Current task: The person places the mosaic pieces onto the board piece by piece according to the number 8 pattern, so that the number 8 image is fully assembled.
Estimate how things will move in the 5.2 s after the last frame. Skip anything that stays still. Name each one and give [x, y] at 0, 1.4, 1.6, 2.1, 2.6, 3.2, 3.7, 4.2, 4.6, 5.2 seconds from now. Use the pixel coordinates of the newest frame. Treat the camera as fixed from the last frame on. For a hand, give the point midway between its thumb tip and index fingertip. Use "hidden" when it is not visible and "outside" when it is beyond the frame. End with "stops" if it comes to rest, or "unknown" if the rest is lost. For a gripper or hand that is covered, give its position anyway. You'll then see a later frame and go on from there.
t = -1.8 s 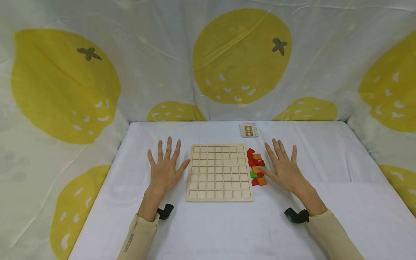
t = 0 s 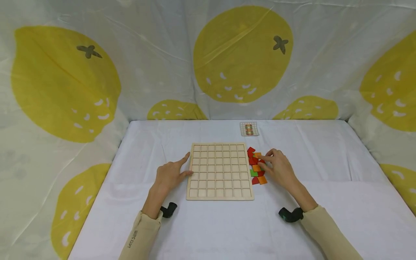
red quarter-circle tile: [255, 160] [256, 157] [256, 157] [256, 157] [254, 155] [235, 155] [227, 154] stops
left hand: [187, 163] [188, 171] stops
right hand: [255, 162] [257, 158] [257, 157] [256, 159] [254, 157] [236, 156] [228, 154] [225, 154] [224, 155] [222, 156]

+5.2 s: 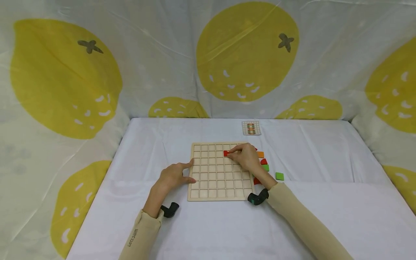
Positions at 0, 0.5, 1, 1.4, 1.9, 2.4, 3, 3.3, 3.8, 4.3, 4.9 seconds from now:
right hand: [224, 155] [230, 154] [245, 156] [255, 158] [260, 162] [260, 162] [259, 158] stops

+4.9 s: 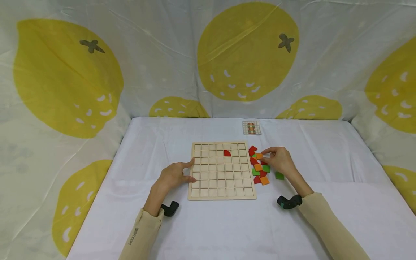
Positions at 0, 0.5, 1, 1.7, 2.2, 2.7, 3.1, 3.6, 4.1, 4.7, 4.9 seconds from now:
orange square tile: [259, 156] [258, 157] [259, 158] [259, 155] [237, 154] [224, 152] [221, 153] stops
right hand: [258, 157] [257, 158] [257, 159] [256, 157] [235, 155] [219, 152] [218, 153] [217, 153] [216, 153] [241, 152] [247, 152]

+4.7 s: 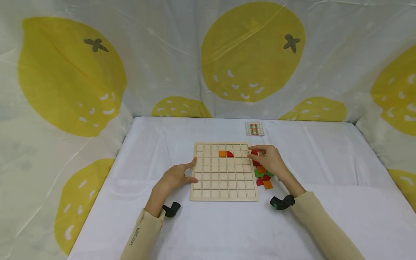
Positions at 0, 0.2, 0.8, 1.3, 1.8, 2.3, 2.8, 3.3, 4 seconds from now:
red quarter-circle tile: [254, 152] [254, 152] [255, 154] [255, 155] [256, 156] [252, 152] [231, 152] [221, 152] [218, 154]
right hand: [244, 153] [249, 154] [250, 153] [252, 155] [254, 157] [249, 154] [229, 154] [218, 153] [215, 153]

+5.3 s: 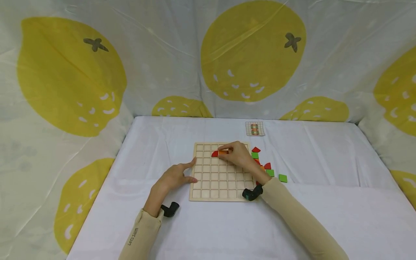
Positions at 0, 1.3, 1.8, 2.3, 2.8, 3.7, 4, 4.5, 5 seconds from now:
green square tile: [255, 155] [255, 155] [255, 155] [255, 154] [257, 154] [252, 155] [241, 159] [233, 161] [230, 161]
right hand: [214, 153] [255, 162] [258, 158] [254, 155] [256, 155] [250, 157] [240, 160] [231, 162] [229, 161]

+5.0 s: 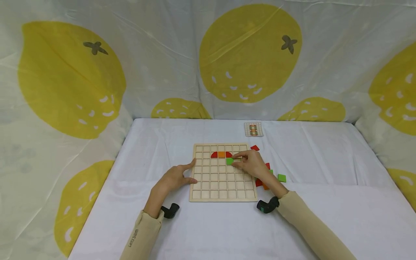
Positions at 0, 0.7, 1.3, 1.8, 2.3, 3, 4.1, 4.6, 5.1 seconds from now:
red quarter-circle tile: [255, 163] [255, 163] [255, 163] [255, 163] [255, 161] [258, 162] [258, 163] [256, 163] [238, 169]
right hand: [228, 162] [233, 161] [249, 161] [251, 163] [250, 162] [253, 161] [254, 165] [252, 165] [233, 171]

